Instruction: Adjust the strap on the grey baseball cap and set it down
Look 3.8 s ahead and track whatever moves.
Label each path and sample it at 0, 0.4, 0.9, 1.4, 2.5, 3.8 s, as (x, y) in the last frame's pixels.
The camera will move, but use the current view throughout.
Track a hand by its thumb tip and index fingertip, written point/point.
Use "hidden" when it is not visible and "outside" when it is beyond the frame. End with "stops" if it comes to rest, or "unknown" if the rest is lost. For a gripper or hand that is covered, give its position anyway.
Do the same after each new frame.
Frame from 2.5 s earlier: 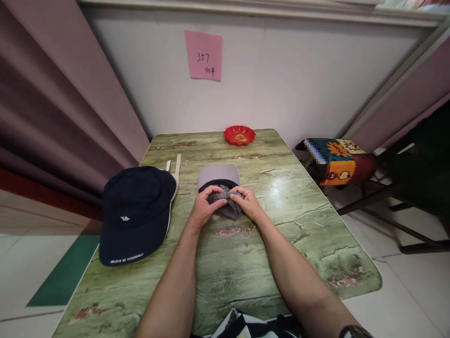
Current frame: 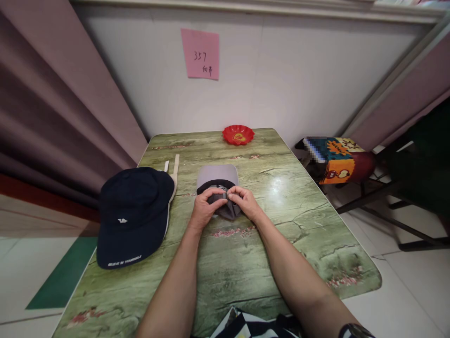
left hand: (227, 200)/(224, 194) (227, 200)/(224, 195) (217, 196)/(218, 190) (220, 196)/(218, 197) (211, 194)/(210, 191) (224, 214)/(218, 204)
right hand: (228, 196)/(228, 197) (228, 196)/(228, 197) (222, 203)/(220, 191) (224, 199)/(223, 191) (228, 198)/(228, 201) (228, 188)/(234, 198)

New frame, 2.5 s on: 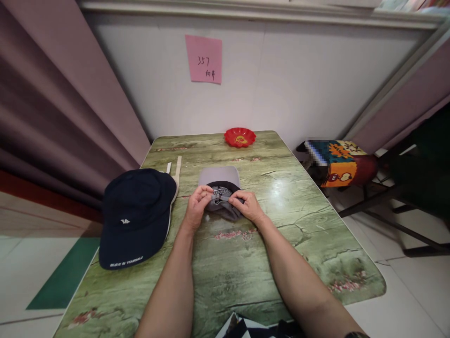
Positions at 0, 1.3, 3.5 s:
grey baseball cap: (221, 192) (218, 190) (231, 207)
left hand: (213, 196)/(212, 193) (225, 216)/(220, 206) (209, 184)/(226, 190)
right hand: (230, 200)/(230, 203) (229, 190)/(236, 200) (256, 189)/(244, 187)

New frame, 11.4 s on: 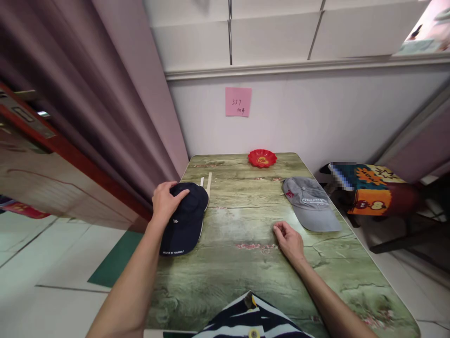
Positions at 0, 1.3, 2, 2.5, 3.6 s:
navy baseball cap: (184, 217) (241, 215) (248, 215) (243, 204) (249, 220)
left hand: (186, 189)/(178, 184) (229, 188)/(226, 184) (225, 198)/(233, 198) (224, 190)/(236, 189) (221, 191)/(239, 191)
right hand: (275, 227)/(274, 230) (261, 214)/(254, 203) (267, 206)/(263, 198) (270, 200)/(259, 200) (288, 199)/(274, 194)

